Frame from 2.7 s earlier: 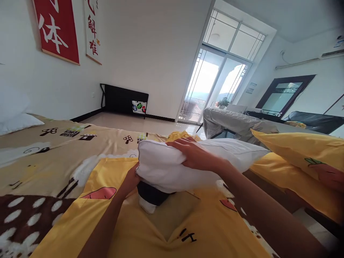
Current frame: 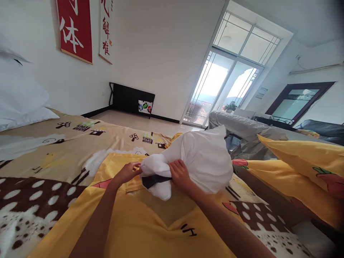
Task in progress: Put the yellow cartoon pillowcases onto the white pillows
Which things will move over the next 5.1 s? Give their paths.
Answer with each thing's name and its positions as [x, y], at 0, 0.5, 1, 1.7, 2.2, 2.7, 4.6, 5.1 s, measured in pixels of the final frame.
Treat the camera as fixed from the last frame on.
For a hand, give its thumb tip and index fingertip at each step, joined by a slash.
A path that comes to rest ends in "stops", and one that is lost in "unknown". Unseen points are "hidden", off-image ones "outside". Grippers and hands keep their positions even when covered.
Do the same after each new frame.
white pillow: [196, 161] [208, 174] [221, 189] [212, 191] [213, 188] [213, 190] [207, 172] [213, 176]
yellow cartoon pillowcase: [153, 219] [153, 219] [153, 219] [153, 219] [153, 219] [153, 219] [153, 219] [136, 230]
left hand: [143, 170]/[145, 166] [146, 161]/[146, 153] [170, 195]/[170, 158] [158, 177]/[157, 171] [160, 190]/[166, 188] [158, 182]/[158, 179] [146, 171]/[145, 176] [143, 183]/[146, 183]

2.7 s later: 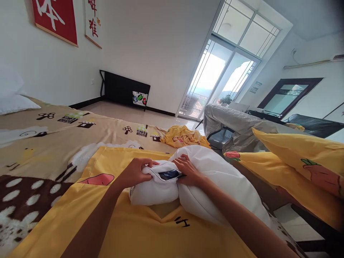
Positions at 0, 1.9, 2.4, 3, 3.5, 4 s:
white pillow: [207, 183] [201, 165] [206, 168] [212, 173] [225, 197] [228, 199]
yellow cartoon pillowcase: [148, 222] [148, 222] [115, 242] hidden hidden hidden
left hand: [150, 177]/[151, 174] [139, 165]/[138, 170] [136, 177]/[138, 177] [128, 234]/[129, 236] [141, 193]/[139, 199] [152, 192]/[153, 194]
right hand: [177, 178]/[170, 166] [158, 159]/[159, 157] [163, 159]/[165, 158] [165, 154]/[167, 154] [171, 170]/[165, 159] [168, 187]/[164, 166]

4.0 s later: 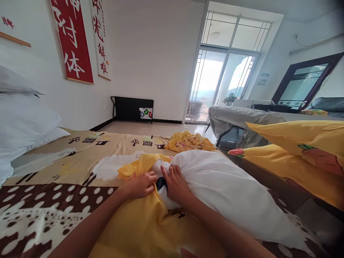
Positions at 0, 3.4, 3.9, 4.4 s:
white pillow: [220, 190] [211, 193] [213, 199] [200, 182]
yellow cartoon pillowcase: [140, 219] hidden hidden [136, 187]
right hand: [168, 185]/[162, 167] [185, 179]/[178, 169] [195, 171]/[198, 170] [181, 171]/[177, 161]

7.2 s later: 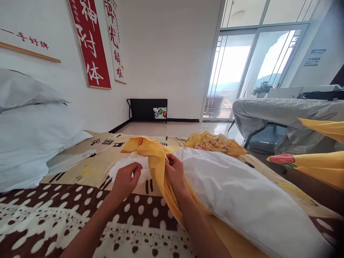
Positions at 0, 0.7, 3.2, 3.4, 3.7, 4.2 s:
yellow cartoon pillowcase: [164, 179] [157, 183] [150, 185] [148, 183] [152, 183] [154, 183]
left hand: [139, 169]/[140, 172] [152, 169]/[151, 178] [137, 163]/[139, 162] [133, 161]/[136, 159] [126, 160]/[130, 155] unknown
right hand: [162, 160]/[161, 163] [156, 176]/[151, 179] [150, 188]/[153, 190] [153, 190]/[153, 195] [169, 210]/[168, 215] [155, 183]/[156, 190]

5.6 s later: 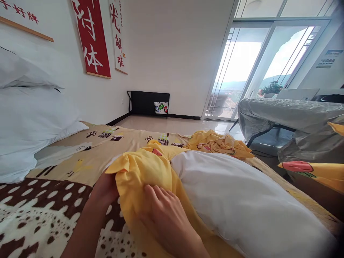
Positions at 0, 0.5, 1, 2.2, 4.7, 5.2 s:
yellow cartoon pillowcase: [148, 183] [148, 186] [148, 194] [160, 196] [170, 193] [158, 193]
right hand: [143, 209]/[145, 200] [151, 215]/[153, 223] [157, 211]/[166, 222] [162, 183]/[164, 192] [202, 180]/[207, 180] [169, 162]/[172, 164]

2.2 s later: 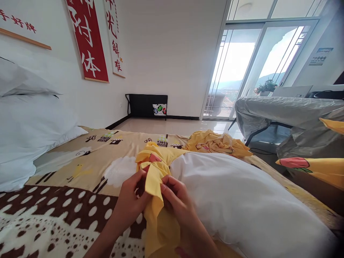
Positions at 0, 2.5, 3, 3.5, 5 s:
yellow cartoon pillowcase: [159, 197] [170, 195] [157, 195] [152, 199] [148, 183]
left hand: [156, 187]/[154, 186] [104, 169]/[108, 158] [96, 169]/[101, 160] [95, 165]/[97, 159] [97, 162]/[99, 155]
right hand: [160, 184]/[162, 194] [200, 180]/[205, 180] [167, 164]/[170, 165] [152, 166]/[151, 163] [132, 196]/[127, 192]

